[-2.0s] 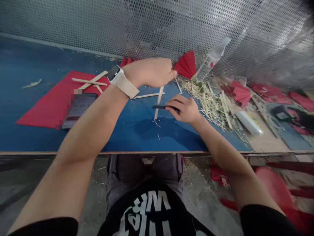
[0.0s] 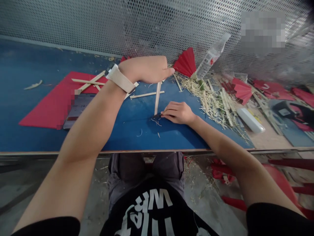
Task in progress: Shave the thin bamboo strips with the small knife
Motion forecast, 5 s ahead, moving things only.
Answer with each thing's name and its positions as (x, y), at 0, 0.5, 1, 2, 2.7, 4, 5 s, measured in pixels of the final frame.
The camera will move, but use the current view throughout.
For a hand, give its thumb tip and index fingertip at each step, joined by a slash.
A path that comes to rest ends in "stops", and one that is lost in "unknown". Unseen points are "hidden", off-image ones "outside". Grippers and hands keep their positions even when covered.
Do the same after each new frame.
flat pale bamboo strip: (158, 91) (155, 93) (154, 93) (149, 105) (158, 83) (163, 83) (163, 85)
small red-handled knife: (162, 115) (166, 106) (165, 108) (174, 96) (185, 87) (180, 88) (201, 76)
left hand: (181, 70)/(157, 74) (172, 70)/(150, 70) (172, 69)/(148, 71) (152, 92)/(133, 91) (151, 92)/(152, 98) (155, 95)/(157, 100) (157, 97)/(159, 101)
right hand: (162, 115)/(162, 115) (165, 106)/(164, 107) (164, 109)/(162, 110) (175, 96)/(172, 95) (187, 85)/(178, 85) (182, 85)/(180, 92) (198, 77)/(194, 86)

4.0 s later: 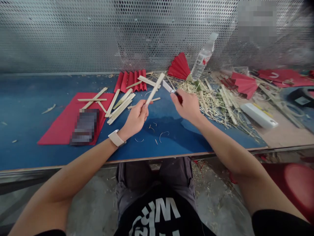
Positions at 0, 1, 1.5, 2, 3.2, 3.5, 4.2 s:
flat pale bamboo strip: (154, 91) (155, 93) (153, 94) (156, 95) (156, 96) (157, 100) (154, 95)
small red-handled knife: (173, 92) (193, 78) (165, 101) (164, 101) (158, 108) (164, 99) (159, 108)
left hand: (148, 104)/(151, 107) (150, 105)/(153, 109) (149, 105)/(152, 110) (151, 107)/(152, 114) (154, 110)/(151, 116) (154, 111)/(156, 115) (152, 107)/(150, 112)
right hand: (173, 90)/(175, 96) (189, 79)/(188, 89) (162, 102)/(166, 106) (162, 102)/(167, 107) (156, 110)/(161, 112) (163, 100)/(167, 107) (157, 109)/(163, 112)

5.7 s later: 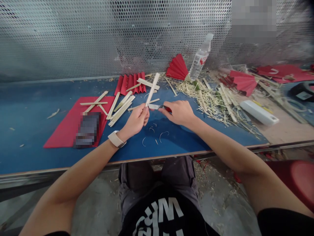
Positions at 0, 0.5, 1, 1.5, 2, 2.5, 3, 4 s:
small red-handled knife: (161, 108) (172, 94) (161, 107) (179, 87) (161, 105) (163, 104) (175, 90) (164, 105)
right hand: (158, 110)/(164, 111) (171, 95)/(174, 101) (159, 109)/(165, 111) (177, 89)/(179, 97) (159, 107)/(164, 110) (160, 105)/(166, 108) (174, 90)/(176, 97) (160, 105)/(168, 109)

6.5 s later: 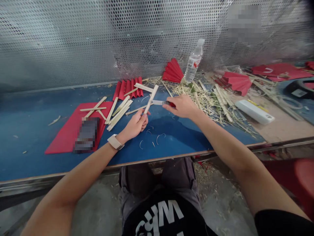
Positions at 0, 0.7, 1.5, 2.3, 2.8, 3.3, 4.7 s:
flat pale bamboo strip: (150, 102) (151, 99) (151, 100) (153, 105) (144, 118) (146, 119) (144, 126)
small red-handled knife: (165, 103) (154, 113) (153, 112) (167, 103) (164, 113) (162, 119) (157, 137)
left hand: (148, 114)/(149, 116) (150, 113)/(146, 120) (149, 113)/(149, 119) (149, 116)/(151, 117) (147, 119)/(146, 119) (141, 103)/(133, 114) (141, 109)/(140, 112)
right hand: (163, 105)/(168, 107) (152, 114)/(157, 117) (150, 113)/(157, 115) (165, 104)/(171, 105) (161, 114)/(168, 111) (159, 121)/(168, 120) (158, 138)/(157, 138)

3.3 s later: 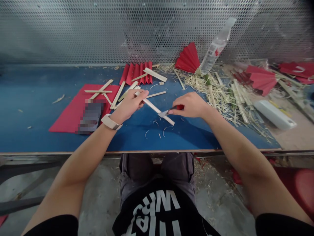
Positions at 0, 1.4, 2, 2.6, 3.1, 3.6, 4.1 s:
flat pale bamboo strip: (155, 108) (149, 116) stops
small red-handled knife: (171, 111) (163, 129) (164, 129) (164, 130) (164, 130) (166, 118) (164, 129)
left hand: (151, 90)/(140, 101) (148, 97)/(147, 100) stops
right hand: (167, 112)/(176, 112) (164, 130)/(163, 130) (165, 129)/(164, 129) (165, 130)/(163, 131) (164, 130)/(164, 129) (166, 120)/(166, 120) (165, 129)/(164, 129)

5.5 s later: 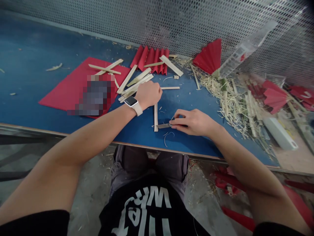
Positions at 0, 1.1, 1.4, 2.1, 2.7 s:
flat pale bamboo strip: (156, 110) (156, 112) (145, 105) (133, 101) (152, 108)
small red-handled knife: (172, 125) (173, 117) (184, 100) (189, 100) (198, 95)
left hand: (159, 87)/(156, 92) (161, 89)/(156, 95) (167, 74)/(159, 85) (175, 69)/(160, 84) (179, 65)/(161, 84)
right hand: (173, 126)/(169, 124) (175, 118)/(172, 116) (184, 103)/(181, 101) (187, 102)/(184, 99) (188, 98)/(190, 95)

